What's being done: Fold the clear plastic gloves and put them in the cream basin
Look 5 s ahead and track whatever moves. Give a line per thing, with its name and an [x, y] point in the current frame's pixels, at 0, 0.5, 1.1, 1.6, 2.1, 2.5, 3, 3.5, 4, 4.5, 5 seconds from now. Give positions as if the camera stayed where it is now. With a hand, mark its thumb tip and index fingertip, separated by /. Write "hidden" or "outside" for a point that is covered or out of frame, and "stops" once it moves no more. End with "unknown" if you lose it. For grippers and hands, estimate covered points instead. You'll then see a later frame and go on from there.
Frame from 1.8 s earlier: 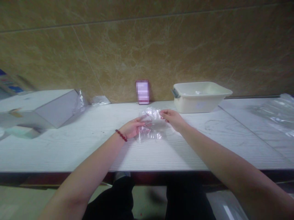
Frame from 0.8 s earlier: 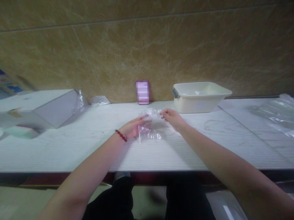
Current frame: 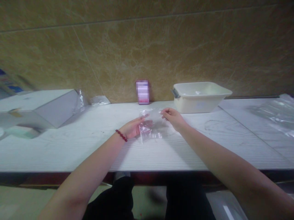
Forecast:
left hand: [145, 120]/[149, 115] [145, 119]/[149, 115] [145, 120]/[149, 117] [143, 119]/[148, 115] [143, 119]/[148, 115] [144, 123]/[147, 116] [143, 122]/[146, 116] [144, 121]/[147, 119] [145, 125]/[146, 112] [144, 122]/[147, 117] [141, 118]/[142, 114]
right hand: [161, 112]/[163, 113] [163, 111]/[162, 114] [162, 112]/[163, 115] [163, 110]/[161, 115] [158, 120]/[156, 118] [157, 124]/[155, 122] [159, 122]/[156, 120] [159, 119]/[159, 118] [161, 120]/[161, 119] [161, 119]/[163, 119] [163, 121]/[162, 122]

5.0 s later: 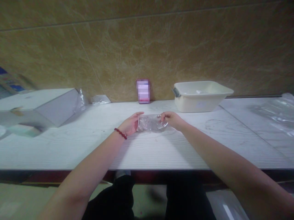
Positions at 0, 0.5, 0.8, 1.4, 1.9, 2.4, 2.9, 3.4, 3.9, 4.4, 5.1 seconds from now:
clear plastic glove: [152, 123] [152, 123] [152, 123] [154, 122] [152, 115] [152, 114] [152, 115] [151, 115] [152, 116] [152, 118] [152, 122]
right hand: [163, 120]/[162, 121] [163, 119]/[161, 120] [160, 116]/[162, 111] [163, 115]/[161, 114] [163, 112]/[165, 111] [159, 117]/[162, 114] [159, 117]/[162, 113] [160, 115]/[162, 112] [162, 116]/[163, 113] [163, 108]/[160, 113] [159, 117]/[161, 118]

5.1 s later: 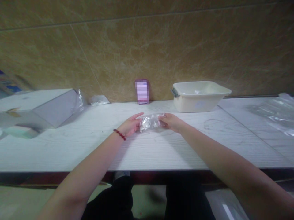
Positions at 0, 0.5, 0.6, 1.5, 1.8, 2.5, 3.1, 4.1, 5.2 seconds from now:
left hand: [142, 120]/[144, 114] [142, 118]/[145, 116] [141, 117]/[144, 114] [142, 118]/[144, 117] [145, 119]/[145, 115] [147, 121]/[148, 119] [144, 120]/[146, 118] [153, 130]/[153, 122] [149, 130]/[150, 122]
right hand: [158, 117]/[160, 118] [159, 115]/[160, 119] [159, 115]/[161, 119] [159, 114]/[161, 120] [158, 116]/[160, 119] [159, 116]/[161, 120] [160, 116]/[160, 119] [160, 119]/[162, 120] [151, 129]/[151, 121]

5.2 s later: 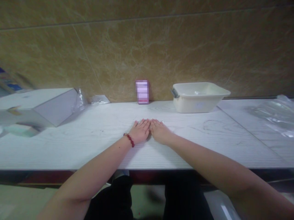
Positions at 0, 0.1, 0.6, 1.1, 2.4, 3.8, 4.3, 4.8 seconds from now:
left hand: [149, 129]/[150, 122] [149, 130]/[150, 122] [147, 133]/[146, 123] [143, 135]/[142, 123] [143, 121]/[143, 121] [144, 124]/[144, 125] [143, 129]/[143, 126] [140, 123]/[140, 122]
right hand: [151, 129]/[151, 121] [151, 129]/[151, 122] [154, 129]/[155, 121] [159, 130]/[159, 120] unknown

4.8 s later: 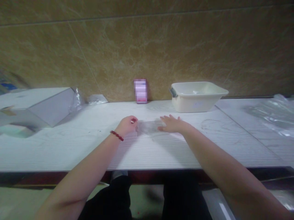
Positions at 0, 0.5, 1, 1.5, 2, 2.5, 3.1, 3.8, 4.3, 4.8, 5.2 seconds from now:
left hand: [138, 123]/[138, 122] [146, 128]/[149, 122] [147, 129]/[149, 122] [147, 130]/[148, 123] [145, 132]/[145, 123] [142, 134]/[142, 123] [142, 127]/[141, 119] [149, 132]/[150, 122] unknown
right hand: [157, 128]/[159, 118] [151, 125]/[148, 119] [150, 129]/[148, 122] [150, 130]/[150, 121] [155, 131]/[155, 121] [160, 133]/[159, 121] [162, 121]/[161, 119] [151, 131]/[149, 122] [159, 123]/[160, 120] [161, 120]/[161, 121] [161, 116]/[160, 117]

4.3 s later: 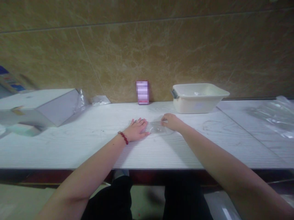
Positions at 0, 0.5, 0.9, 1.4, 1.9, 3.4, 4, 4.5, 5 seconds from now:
clear plastic glove: [154, 126] [155, 127] [155, 124] [154, 127] [152, 117] [154, 116] [156, 115] [156, 115] [158, 112]
right hand: [161, 123]/[161, 121] [162, 121]/[163, 122] [162, 117]/[161, 117] [160, 113]/[161, 114] [162, 109]/[155, 114] [161, 112]/[160, 113] [161, 111]/[160, 112] [160, 112]/[160, 112] [163, 109]/[163, 109]

